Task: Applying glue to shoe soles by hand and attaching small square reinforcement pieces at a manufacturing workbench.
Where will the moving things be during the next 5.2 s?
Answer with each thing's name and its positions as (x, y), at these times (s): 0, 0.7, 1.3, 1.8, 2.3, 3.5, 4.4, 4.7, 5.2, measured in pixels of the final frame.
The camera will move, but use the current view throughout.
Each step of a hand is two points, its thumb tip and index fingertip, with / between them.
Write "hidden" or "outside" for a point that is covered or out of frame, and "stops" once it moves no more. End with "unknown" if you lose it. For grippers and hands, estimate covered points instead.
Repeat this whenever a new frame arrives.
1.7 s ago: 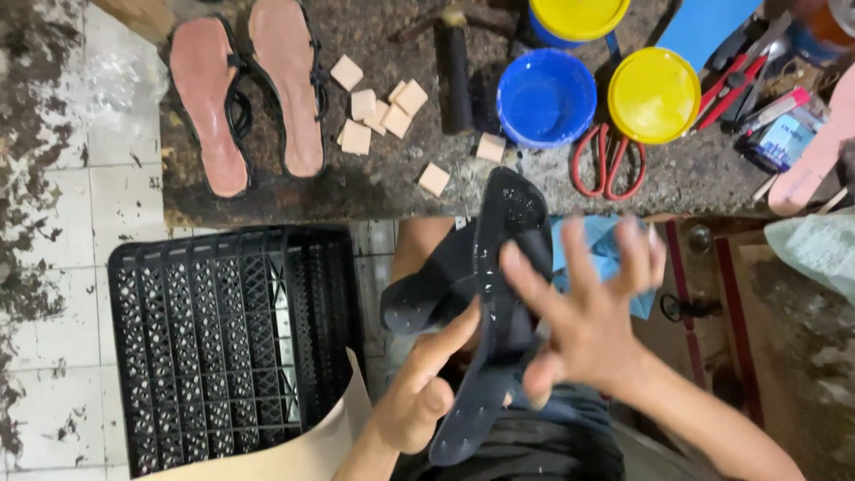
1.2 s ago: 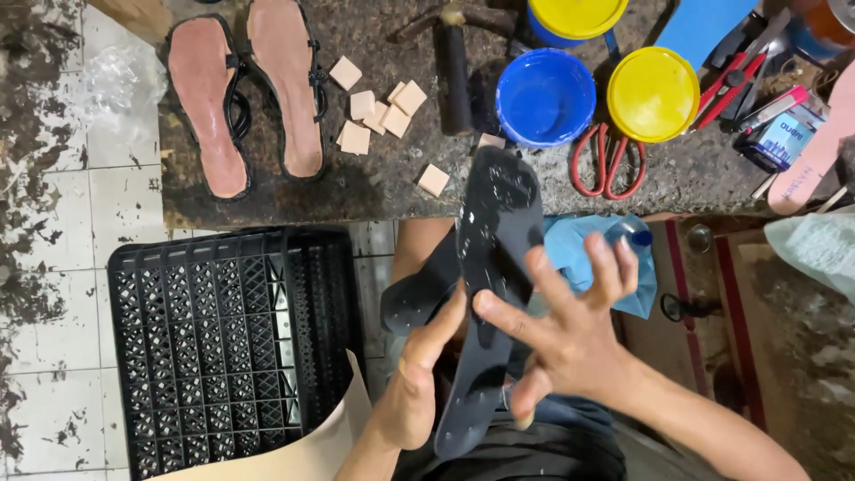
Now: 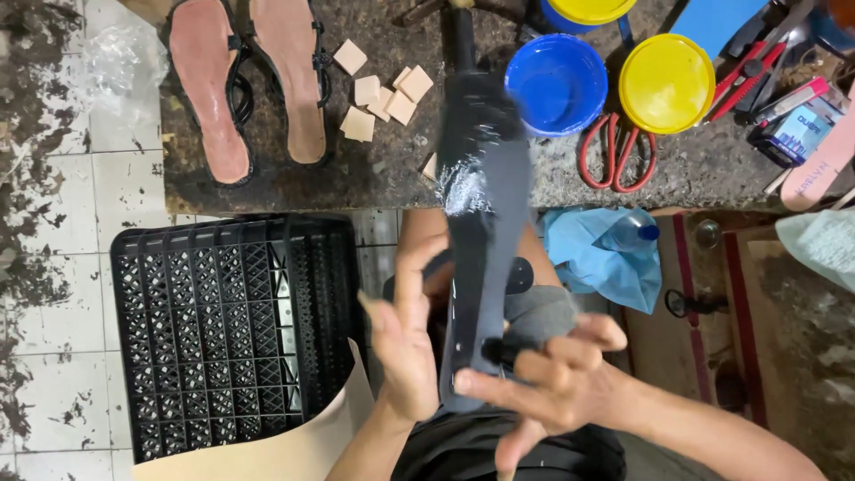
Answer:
black shoe sole: (481, 240) (488, 230) (492, 221) (493, 237) (487, 248) (491, 228) (462, 227) (505, 266) (374, 260)
left hand: (373, 317)/(453, 243) (363, 334)/(474, 244) (356, 316)/(470, 234) (340, 296)/(469, 225) (347, 263)/(465, 218) (349, 268)/(468, 244) (329, 258)/(438, 228) (356, 275)/(476, 263) (351, 291)/(304, 226)
right hand: (506, 471)/(469, 372) (496, 472)/(482, 371) (516, 470)/(469, 377) (504, 462)/(485, 332) (549, 447)/(488, 354) (483, 402)/(485, 278) (487, 407)/(508, 364) (554, 244)/(613, 159) (546, 173)/(559, 116)

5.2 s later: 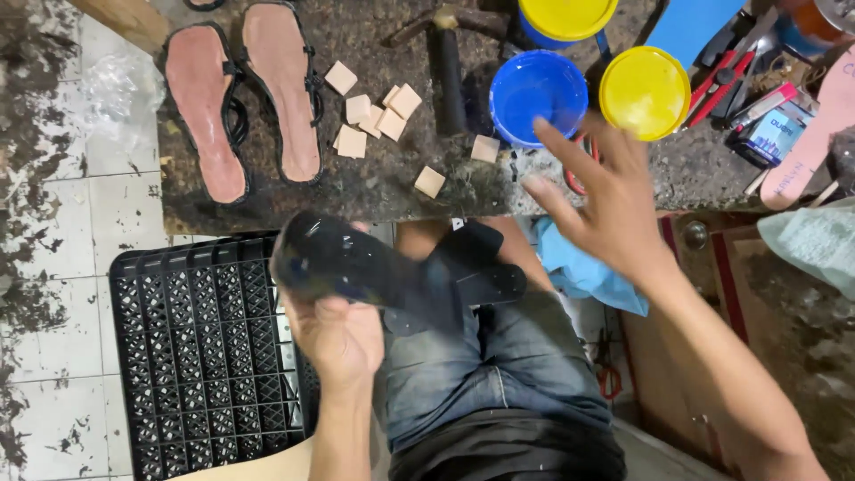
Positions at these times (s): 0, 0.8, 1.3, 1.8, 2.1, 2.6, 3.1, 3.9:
black shoe sole: (367, 271) (468, 332) (479, 335) (478, 313) (474, 302) (469, 299) (426, 292) (455, 267)
left hand: (346, 301)/(299, 241) (431, 280)/(483, 272) (457, 272)/(470, 233) (453, 253)/(473, 216) (449, 249)/(457, 211) (450, 242)/(450, 213) (395, 260)/(452, 231) (423, 246)/(485, 217)
right hand: (529, 182)/(538, 128) (488, 386)/(454, 308) (492, 383)/(474, 281) (493, 410)/(475, 303) (474, 423)/(463, 330) (473, 383)/(452, 306) (509, 140)/(527, 109) (465, 411)/(440, 295)

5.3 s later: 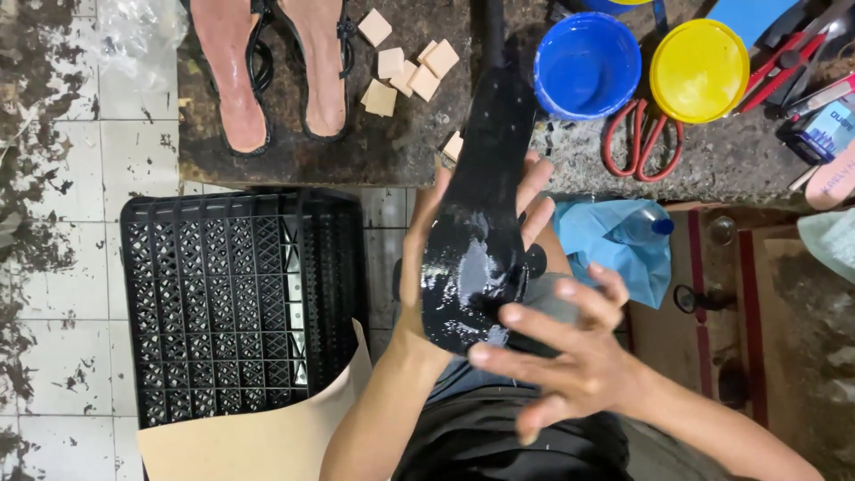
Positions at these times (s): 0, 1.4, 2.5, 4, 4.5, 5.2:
black shoe sole: (481, 214) (386, 252) (389, 233) (395, 231) stops
small beige square piece: (453, 146) (453, 146) (462, 134) (475, 145) (463, 142) (455, 145)
left hand: (446, 172)/(519, 148) (350, 226)/(371, 186) (355, 209)/(375, 171) (358, 207)/(384, 171) (361, 202)/(398, 169) (364, 210)/(383, 173)
right hand: (522, 433)/(475, 350) (474, 164)/(477, 108) (470, 154)/(450, 100) (484, 151)/(499, 104) (476, 143)/(465, 104) (460, 157)/(446, 107)

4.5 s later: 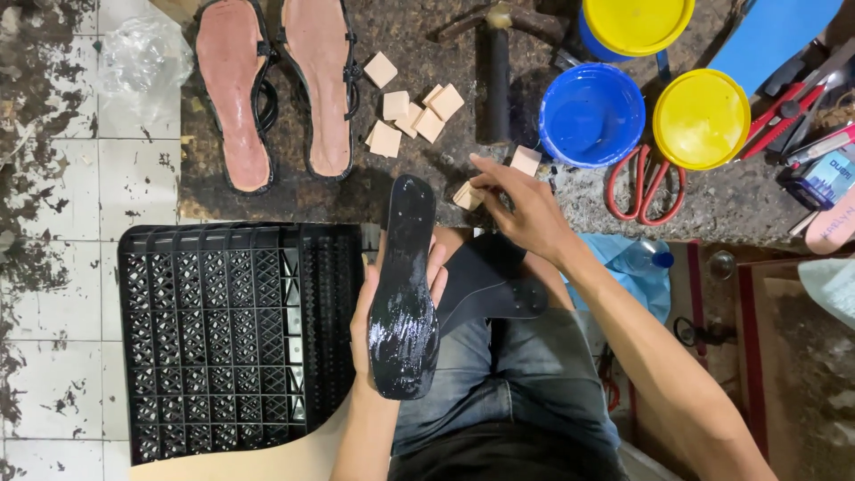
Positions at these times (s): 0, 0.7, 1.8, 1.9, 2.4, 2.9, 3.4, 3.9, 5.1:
black shoe sole: (403, 289) (403, 292) (422, 234) (423, 230) (431, 227) (441, 224) (440, 222) (435, 223) (465, 334)
small beige square piece: hidden hidden hidden hidden hidden hidden (487, 188) (510, 203) (504, 262)
left hand: (367, 262)/(405, 228) (370, 268)/(389, 229) (395, 214)/(398, 177) (394, 213)/(398, 178) (405, 209)/(407, 177) (417, 206)/(410, 176) (418, 208)/(406, 174) (411, 209)/(402, 171) (442, 320)/(463, 262)
right hand: (482, 193)/(472, 159) (465, 206)/(452, 158) (474, 214)/(461, 159) (475, 203)/(466, 149) (474, 202)/(471, 148) (482, 195)/(480, 140) (495, 199)/(475, 155) (509, 209)/(511, 161) (501, 258)/(514, 167)

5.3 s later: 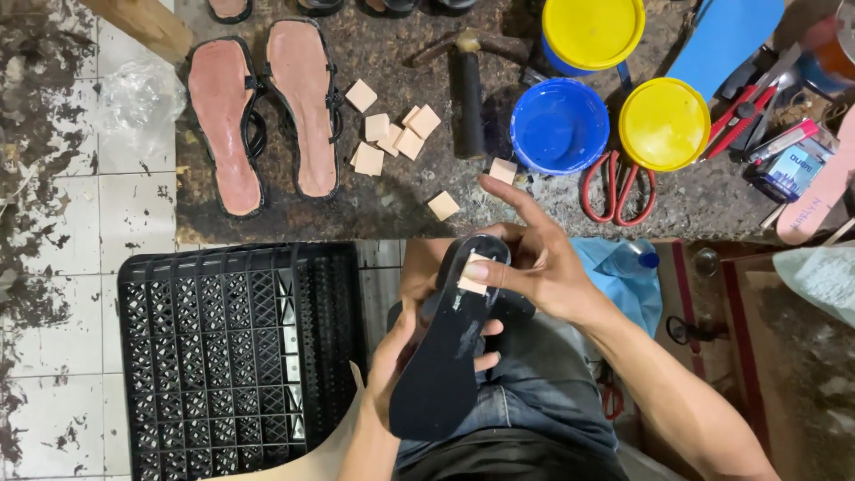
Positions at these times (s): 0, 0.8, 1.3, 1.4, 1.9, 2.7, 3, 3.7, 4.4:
black shoe sole: (445, 341) (453, 343) (460, 359) (458, 358) (445, 343) (381, 212) (379, 187) hidden hidden
small beige square piece: (476, 274) (470, 272) (494, 283) (488, 291) (469, 263) (329, 251) (360, 260) hidden hidden
left hand: (412, 310)/(446, 276) (430, 281)/(457, 258) (447, 298)/(471, 263) (446, 299)/(468, 265) (429, 285)/(439, 264) (381, 275)/(311, 245) (402, 265)/(335, 245) outside (249, 7)/outside
right hand: (471, 270)/(479, 181) (575, 189)/(562, 195) (491, 380)/(482, 286) (494, 371)/(486, 279) (451, 407)/(447, 312) (502, 283)/(528, 202) (448, 190)/(470, 120) (386, 195)/(411, 111) (450, 212)/(472, 147)

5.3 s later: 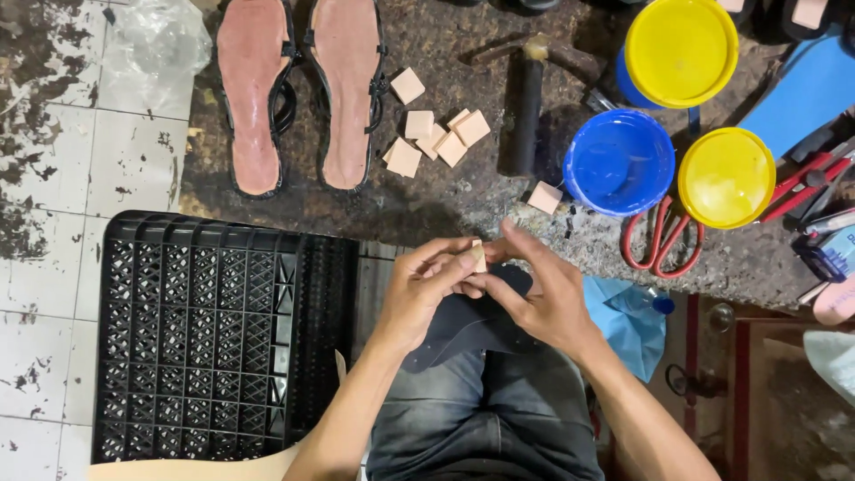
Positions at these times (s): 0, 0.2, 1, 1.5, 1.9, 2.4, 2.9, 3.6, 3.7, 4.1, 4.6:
black shoe sole: (457, 325) (457, 325) (457, 325) (457, 325) (457, 325) (457, 325) (457, 325) (475, 314) (478, 328) (443, 379) (501, 423)
small beige square piece: (477, 258) (480, 249) (477, 252) (483, 222) (482, 210) stops
small beige square piece: hidden hidden hidden (443, 227) (452, 234) (480, 240) (502, 216) (490, 225) stops
small beige square piece: hidden hidden hidden hidden hidden (471, 232) (437, 125) (440, 144) stops
left hand: (473, 260)/(476, 241) (487, 263)/(481, 237) (485, 249)/(479, 228) (442, 223)/(447, 206) (448, 224)/(449, 206) (469, 230)/(473, 216) (430, 124)/(429, 112) (474, 348)/(467, 298) (477, 367)/(470, 304) (484, 433)/(497, 374) (448, 412)/(537, 389)
right hand: (475, 279)/(503, 217) (487, 274)/(516, 212) (498, 256)/(518, 191) (493, 230)/(520, 178) (494, 220)/(501, 178) (491, 239)/(512, 179) (507, 226)/(525, 192) (573, 228)/(621, 157) (581, 222)/(615, 165) (614, 251)/(643, 202) outside/(575, 425)

